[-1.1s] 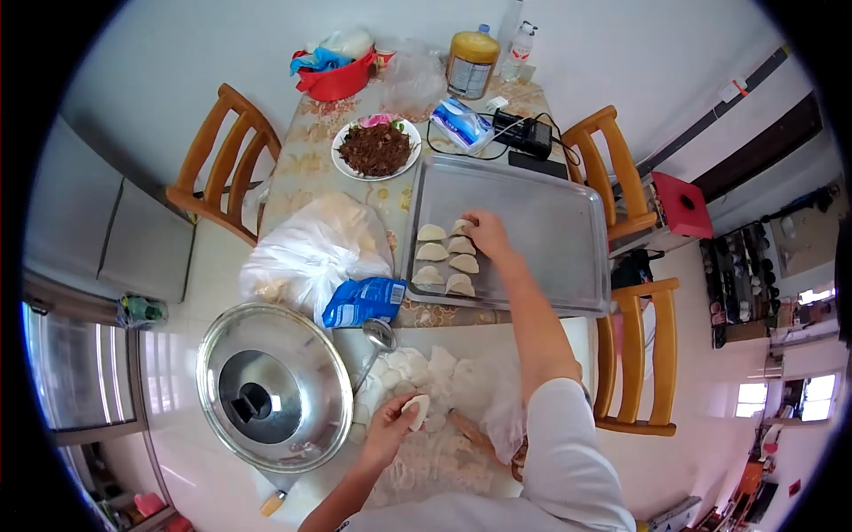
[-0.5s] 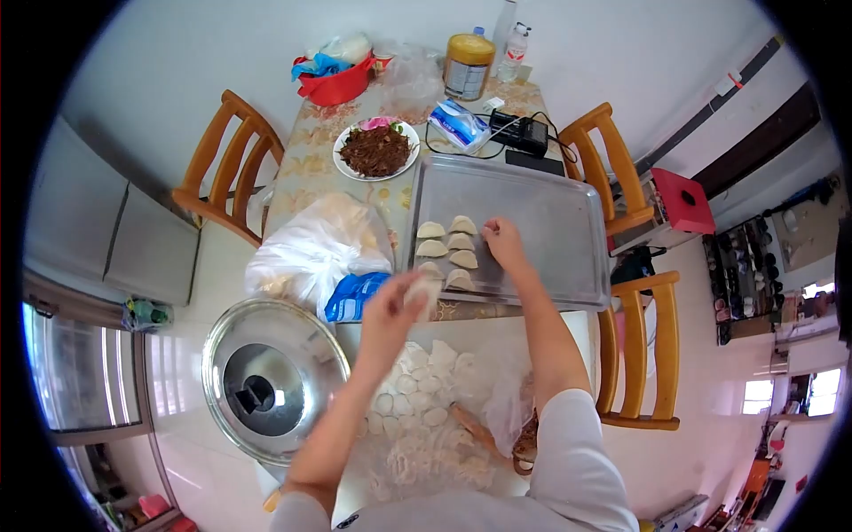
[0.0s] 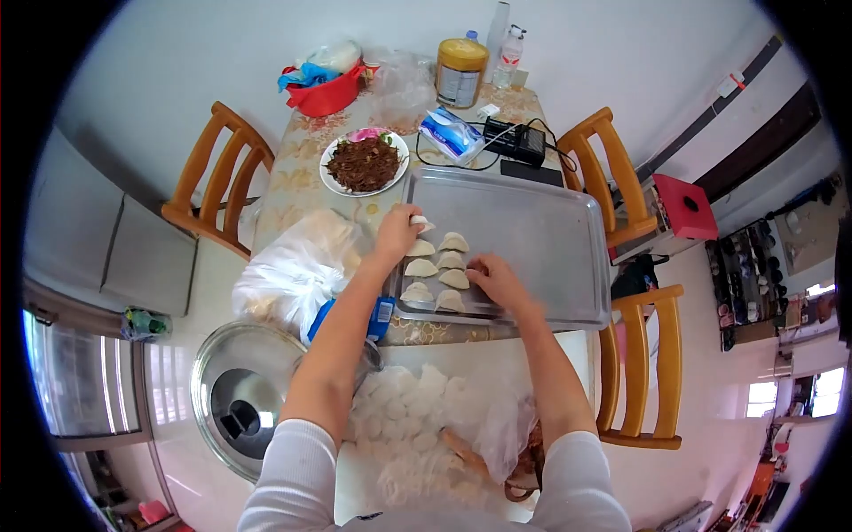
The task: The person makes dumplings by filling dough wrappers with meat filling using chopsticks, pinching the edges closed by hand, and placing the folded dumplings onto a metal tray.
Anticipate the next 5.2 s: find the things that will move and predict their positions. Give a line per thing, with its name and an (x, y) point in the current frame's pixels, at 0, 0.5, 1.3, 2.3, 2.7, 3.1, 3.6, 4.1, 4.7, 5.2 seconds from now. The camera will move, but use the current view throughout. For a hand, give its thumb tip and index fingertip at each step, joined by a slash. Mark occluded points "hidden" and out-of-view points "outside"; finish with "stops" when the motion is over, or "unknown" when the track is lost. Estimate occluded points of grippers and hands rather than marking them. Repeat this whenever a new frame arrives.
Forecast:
folded white dumpling: hidden hidden hidden hidden hidden outside (502, 344) (483, 301) stops
folded white dumpling: hidden hidden hidden hidden hidden (406, 525) (411, 423) (406, 424) (447, 361) (481, 305)
left hand: (421, 223)/(418, 211) (424, 231)/(430, 220) (373, 468)/(376, 459) (436, 495)/(443, 483) (418, 518)/(429, 512) (400, 508)/(414, 501) (401, 405)/(420, 399) (399, 413)/(412, 406) (430, 397)/(428, 367) (422, 399)/(411, 372)
right hand: (469, 272)/(471, 268) (465, 275)/(472, 273) (471, 283)/(475, 279) (463, 502)/(474, 490) (454, 521)/(455, 514) outside (504, 351)/(502, 334) (480, 302)/(481, 291) (447, 358)/(442, 342) (476, 304)/(470, 291)

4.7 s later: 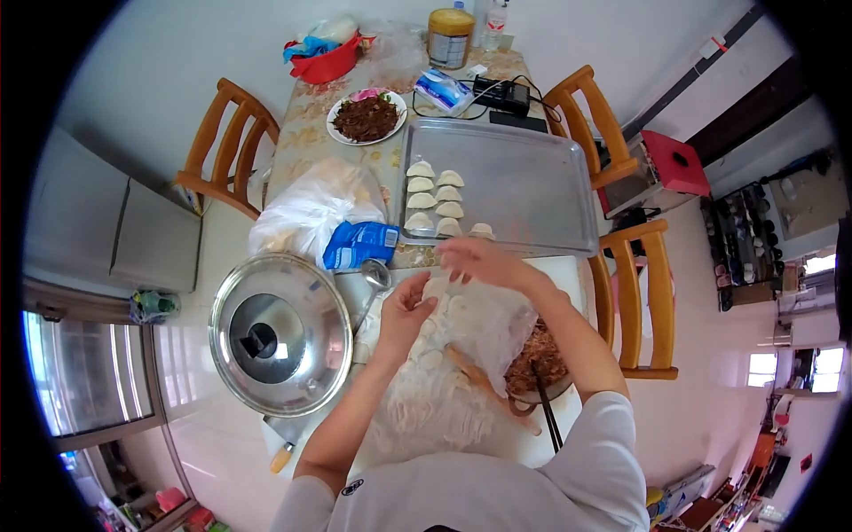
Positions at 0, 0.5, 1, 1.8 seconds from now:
folded white dumpling: (447, 264) (474, 215) (477, 211) (517, 252)
left hand: (434, 300)/(431, 274) (427, 308)/(416, 283) (409, 350)/(404, 334) (462, 387)/(460, 365)
right hand: (447, 259)/(442, 249) (471, 221)/(465, 211) (475, 211)/(477, 205) (577, 312)/(572, 296)

